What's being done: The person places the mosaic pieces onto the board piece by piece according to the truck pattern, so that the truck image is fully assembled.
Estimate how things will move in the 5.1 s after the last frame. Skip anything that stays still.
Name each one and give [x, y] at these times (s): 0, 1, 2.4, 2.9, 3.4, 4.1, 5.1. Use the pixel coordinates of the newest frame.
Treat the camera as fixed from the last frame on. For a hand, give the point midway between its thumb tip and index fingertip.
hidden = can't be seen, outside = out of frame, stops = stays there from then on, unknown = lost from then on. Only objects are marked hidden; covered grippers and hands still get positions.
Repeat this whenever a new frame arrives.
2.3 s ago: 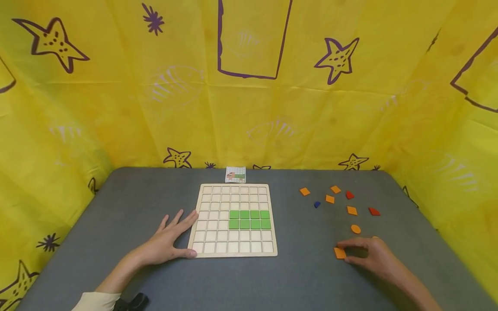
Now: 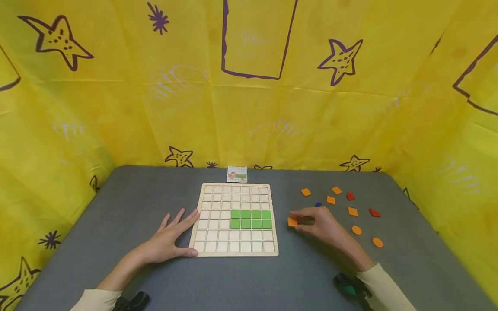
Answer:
orange square tile: [293, 222] [269, 210] [236, 211] [231, 211] stops
right hand: [291, 223] [266, 212] [232, 212] [226, 212] [224, 213] [225, 212] [267, 203]

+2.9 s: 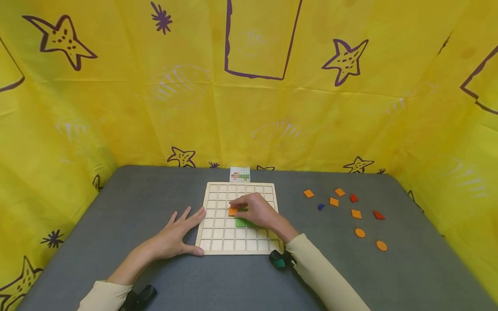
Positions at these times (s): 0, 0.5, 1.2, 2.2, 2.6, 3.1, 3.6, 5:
right hand: [228, 213] [226, 214] [227, 213] [269, 204] [292, 204] [320, 205] [346, 207] [346, 210]

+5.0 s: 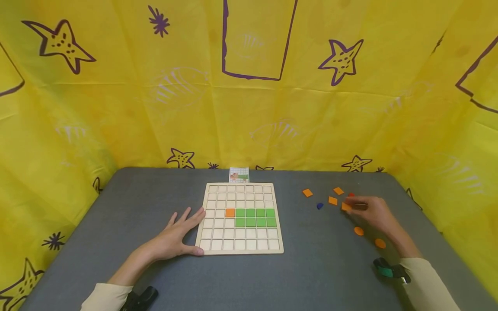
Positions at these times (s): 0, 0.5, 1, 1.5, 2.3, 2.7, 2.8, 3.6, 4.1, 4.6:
orange square tile: [346, 207] [333, 202] [319, 201] [302, 199] [274, 201] [260, 200] [257, 201] [235, 204] [232, 204] [231, 205]
right hand: [345, 208] [333, 205] [317, 202] [298, 199] [269, 202] [256, 202] [252, 202] [230, 205] [225, 205] [225, 205]

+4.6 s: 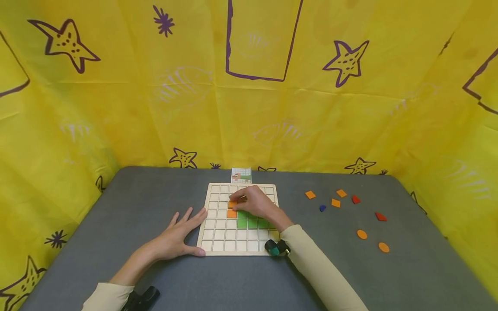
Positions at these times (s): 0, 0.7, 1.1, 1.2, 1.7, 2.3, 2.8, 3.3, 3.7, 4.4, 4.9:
right hand: [226, 206] [226, 206] [228, 205] [230, 204] [246, 200] [276, 196] [300, 193] [324, 197] [342, 196] [353, 199] [353, 200]

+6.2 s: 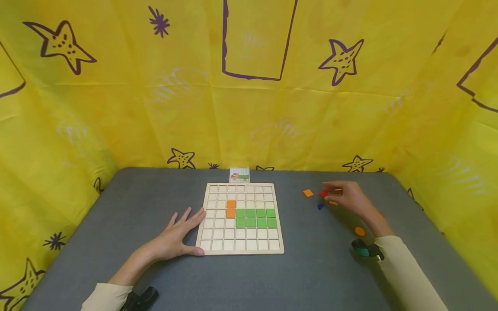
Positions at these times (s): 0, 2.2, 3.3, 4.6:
red quarter-circle tile: [324, 194] [266, 197] [233, 204] [222, 205]
right hand: [323, 193] [263, 197] [229, 205] [218, 202]

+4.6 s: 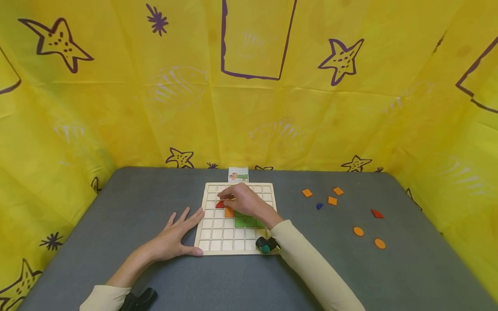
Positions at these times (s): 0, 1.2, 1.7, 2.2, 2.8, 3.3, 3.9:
right hand: [217, 202] [265, 195] [296, 194] [328, 196] [362, 200] [378, 211] [377, 216]

